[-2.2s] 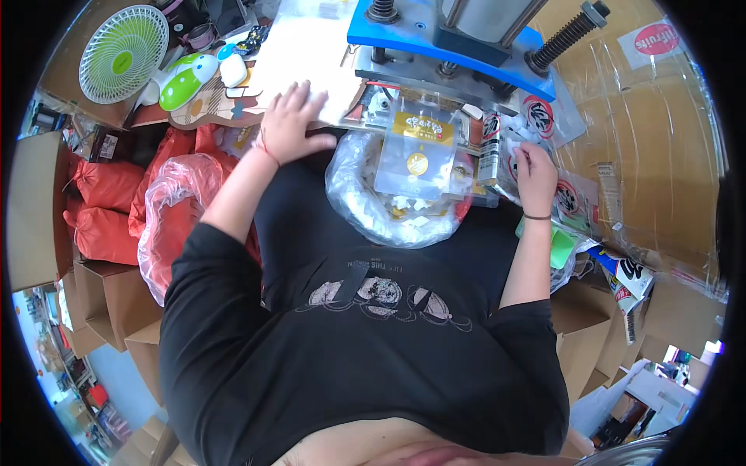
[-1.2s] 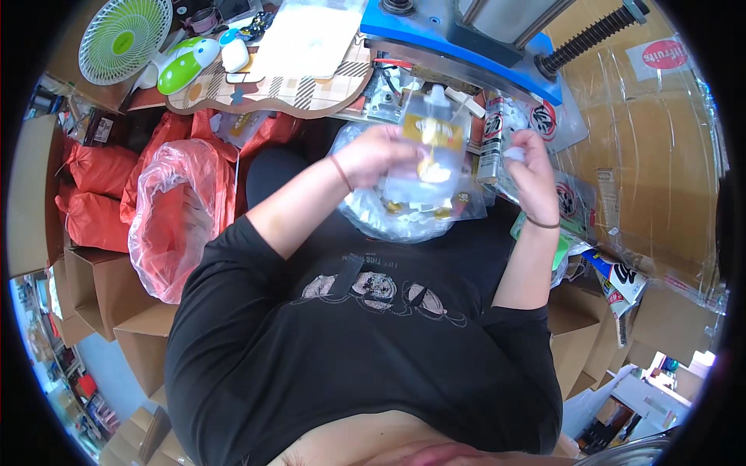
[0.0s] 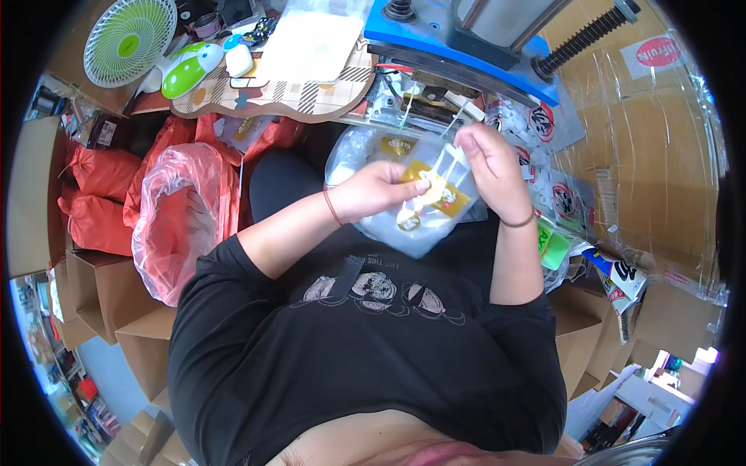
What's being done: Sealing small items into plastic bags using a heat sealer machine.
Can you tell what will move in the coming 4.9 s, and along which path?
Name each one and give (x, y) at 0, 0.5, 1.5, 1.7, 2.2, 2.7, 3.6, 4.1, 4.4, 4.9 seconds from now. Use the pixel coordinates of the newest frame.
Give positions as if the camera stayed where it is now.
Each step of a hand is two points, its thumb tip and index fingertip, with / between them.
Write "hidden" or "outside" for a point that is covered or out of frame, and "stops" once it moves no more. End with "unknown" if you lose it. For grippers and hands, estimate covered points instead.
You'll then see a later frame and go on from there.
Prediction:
clear pouch with gold label: (430, 196) (421, 144) hidden hidden hidden hidden hidden hidden hidden hidden
clear pouch with gold label: hidden hidden (423, 178) (438, 203) (423, 146) (423, 146) hidden hidden hidden hidden
clear pouch with gold label: hidden hidden hidden hidden hidden (340, 96) (426, 143) (422, 147) (422, 147) hidden
clear pouch with gold label: hidden hidden hidden hidden hidden hidden hidden (337, 89) (379, 114) (444, 168)
white plastic spout: hidden hidden (452, 132) (463, 156) hidden hidden hidden hidden hidden hidden
white plastic spout: hidden hidden hidden hidden hidden hidden hidden (520, 145) (487, 143) (486, 124)
left hand: (428, 192)/(430, 195) (420, 137)/(425, 134) (416, 185)/(421, 187) (429, 204)/(434, 206) (399, 117)/(395, 110) (345, 124)/(347, 111) (426, 144)/(430, 142) (324, 104)/(319, 79) (355, 127)/(360, 127) (420, 175)/(421, 184)
right hand: (454, 142)/(451, 139) (515, 172)/(518, 158) (461, 128)/(455, 127) (471, 153)/(461, 146) (513, 176)/(517, 161) (501, 175)/(504, 170) (514, 148)/(523, 137) (519, 151)/(522, 141) (493, 148)/(495, 142) (491, 123)/(486, 121)

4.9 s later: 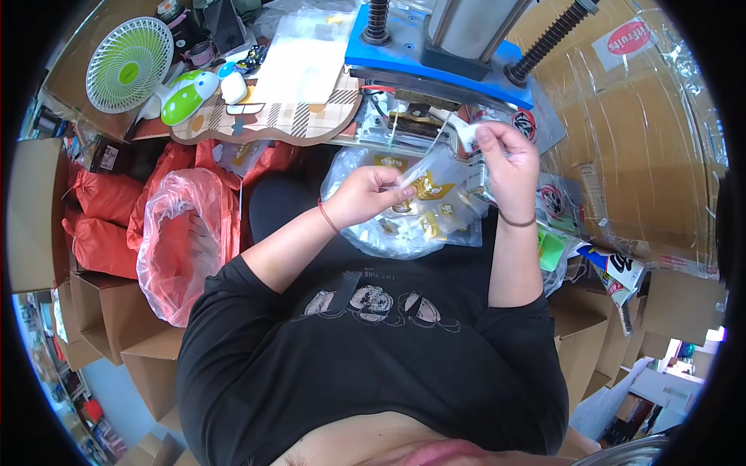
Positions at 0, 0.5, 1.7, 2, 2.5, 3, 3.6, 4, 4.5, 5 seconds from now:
clear pouch with gold label: (431, 181) (436, 205) hidden hidden hidden hidden hidden hidden hidden hidden
clear pouch with gold label: hidden hidden (407, 177) (430, 202) (408, 163) (408, 163) hidden hidden hidden hidden
clear pouch with gold label: hidden hidden hidden hidden hidden (360, 133) (431, 206) (409, 160) (409, 160) hidden
clear pouch with gold label: hidden hidden hidden hidden hidden hidden hidden hidden (347, 124) (420, 206)
white plastic spout: (466, 134) (458, 154) hidden hidden hidden hidden hidden hidden hidden hidden
white plastic spout: hidden hidden (430, 131) (448, 156) hidden hidden hidden hidden hidden hidden
white plastic spout: hidden hidden hidden hidden hidden (481, 167) (455, 161) hidden hidden hidden
left hand: (409, 189)/(412, 198) (426, 221)/(434, 220) (393, 179)/(392, 182) (419, 201)/(423, 202) (349, 96)/(324, 71) (345, 149)/(344, 142) (425, 212)/(430, 217) (381, 120)/(375, 121) (332, 139)/(331, 128) (414, 205)/(420, 204)
right hand: (471, 132)/(467, 131) (500, 146)/(500, 142) (448, 132)/(442, 135) (467, 161)/(464, 149) (494, 194)/(494, 186) (481, 169)/(480, 160) (479, 149)/(479, 137) (463, 171)/(471, 164) (445, 170)/(449, 164) (446, 151)/(442, 146)

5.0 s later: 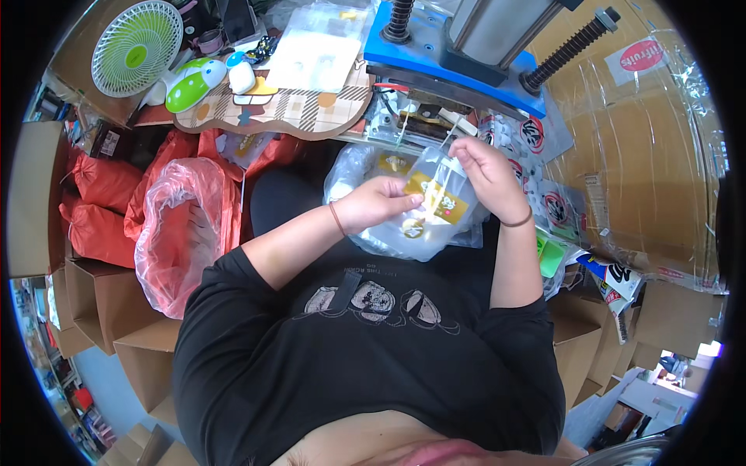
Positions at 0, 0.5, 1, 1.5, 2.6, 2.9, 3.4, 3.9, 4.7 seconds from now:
clear pouch with gold label: (428, 207) (416, 164) (416, 164) hidden hidden hidden hidden hidden hidden
clear pouch with gold label: hidden hidden (352, 131) (421, 215) (377, 145) hidden hidden hidden hidden
clear pouch with gold label: hidden hidden hidden hidden hidden (357, 158) (410, 198) (426, 217) (421, 166)
white plastic spout: hidden hidden (483, 180) (448, 170) hidden hidden hidden hidden hidden
white plastic spout: hidden hidden hidden hidden hidden hidden (446, 154) (453, 169) hidden
left hand: (421, 205)/(426, 205) (392, 124)/(379, 115) (341, 143)/(339, 131) (420, 204)/(424, 208) (310, 131)/(310, 116) (359, 176)/(356, 177) (409, 197)/(411, 205) (425, 219)/(432, 213) (327, 88)/(314, 58)
right hand: (456, 154)/(452, 148) (497, 199)/(498, 190) (487, 178)/(490, 167) (449, 158)/(447, 158) (497, 164)/(497, 160) (433, 166)/(440, 159) (453, 159)/(455, 160) (505, 169)/(517, 152) (505, 183)/(506, 171)

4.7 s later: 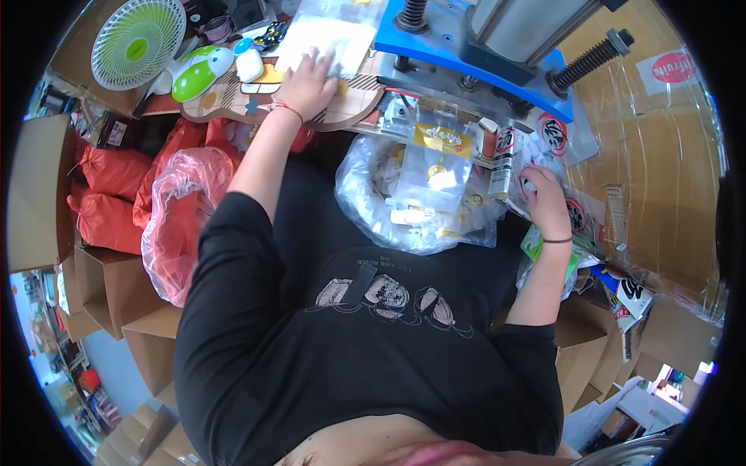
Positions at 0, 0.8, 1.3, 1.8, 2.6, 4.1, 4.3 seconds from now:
clear pouch with gold label: (326, 47) (437, 185) (439, 182) (436, 160) hidden hidden hidden
white plastic spout: (528, 185) (452, 148) (456, 132) hidden hidden hidden hidden
left hand: (339, 77)/(324, 45) (423, 190)/(423, 190) (439, 184)/(446, 180) (419, 137)/(424, 138) (401, 220)/(377, 204) (357, 149)/(354, 147) (358, 155)/(355, 154)
right hand: (523, 184)/(525, 171) (478, 151)/(473, 150) (521, 184)/(534, 167) (505, 205)/(517, 192) (539, 181)/(540, 182) (549, 192)/(546, 199) (555, 192)/(549, 199)

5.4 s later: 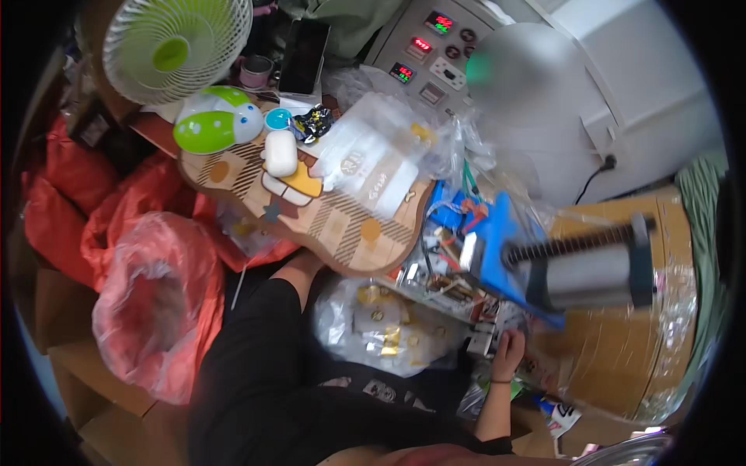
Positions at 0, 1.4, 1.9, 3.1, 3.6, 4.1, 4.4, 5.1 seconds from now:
clear pouch with gold label: hidden hidden (354, 162) (427, 317) (421, 302) hidden hidden hidden
clear pouch with gold label: hidden hidden hidden hidden (370, 211) (441, 331) (449, 362) (432, 316)
white plastic spout: hidden hidden (500, 329) (464, 289) hidden hidden hidden hidden
left hand: (325, 241)/(328, 237) (371, 295)/(364, 283) (371, 210)/(368, 171) (445, 330)/(446, 324) (370, 244)/(373, 219) (417, 334)/(415, 330) (434, 362)/(430, 363) (434, 305)/(430, 303)
right hand: (506, 333)/(506, 334) (486, 329)/(492, 324) (499, 331)/(503, 324) (492, 327)/(499, 314) (493, 331)/(498, 321) (489, 340)/(491, 328) (492, 336)/(490, 325) (493, 330)/(496, 324)

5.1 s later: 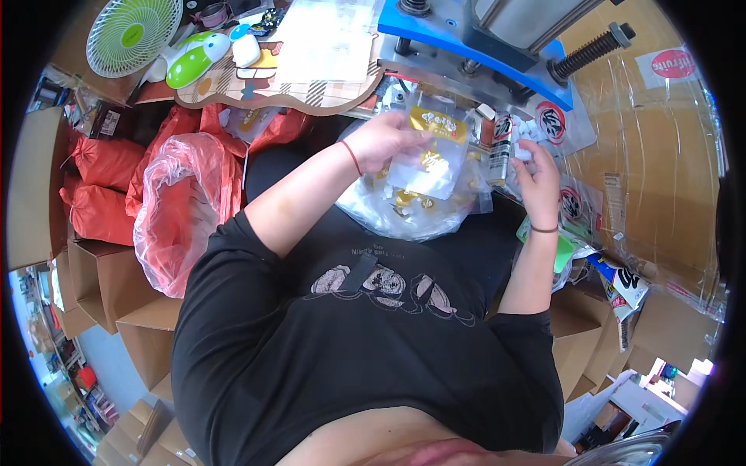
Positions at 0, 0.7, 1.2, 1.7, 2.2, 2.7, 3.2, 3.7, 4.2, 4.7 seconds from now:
clear pouch with gold label: hidden (422, 147) (445, 167) (431, 143) hidden hidden hidden hidden hidden hidden
clear pouch with gold label: hidden hidden hidden (329, 54) (427, 151) (440, 155) (434, 144) hidden hidden hidden
clear pouch with gold label: hidden hidden hidden hidden hidden hidden (335, 58) (429, 158) (441, 155) (429, 142)
white plastic spout: (523, 151) (464, 132) (463, 122) hidden hidden hidden hidden hidden hidden hidden
white plastic spout: hidden hidden hidden hidden hidden hidden (531, 161) (463, 123) (453, 112) hidden
left hand: (427, 130)/(429, 135) (398, 146)/(395, 153) (446, 173)/(449, 174) (345, 79)/(336, 50) (402, 155)/(403, 155) (442, 157)/(448, 156) (347, 89)/(351, 63) (412, 162)/(405, 168) (442, 163)/(447, 157) (348, 60)/(321, 39)
right hand: (514, 158)/(518, 153) (470, 132)/(464, 133) (518, 169)/(523, 160) (525, 158)/(531, 155) (466, 123)/(461, 123) (519, 179)/(523, 168) (530, 161)/(534, 156) (467, 129)/(462, 133) (521, 153)/(521, 144) (511, 193)/(510, 183)

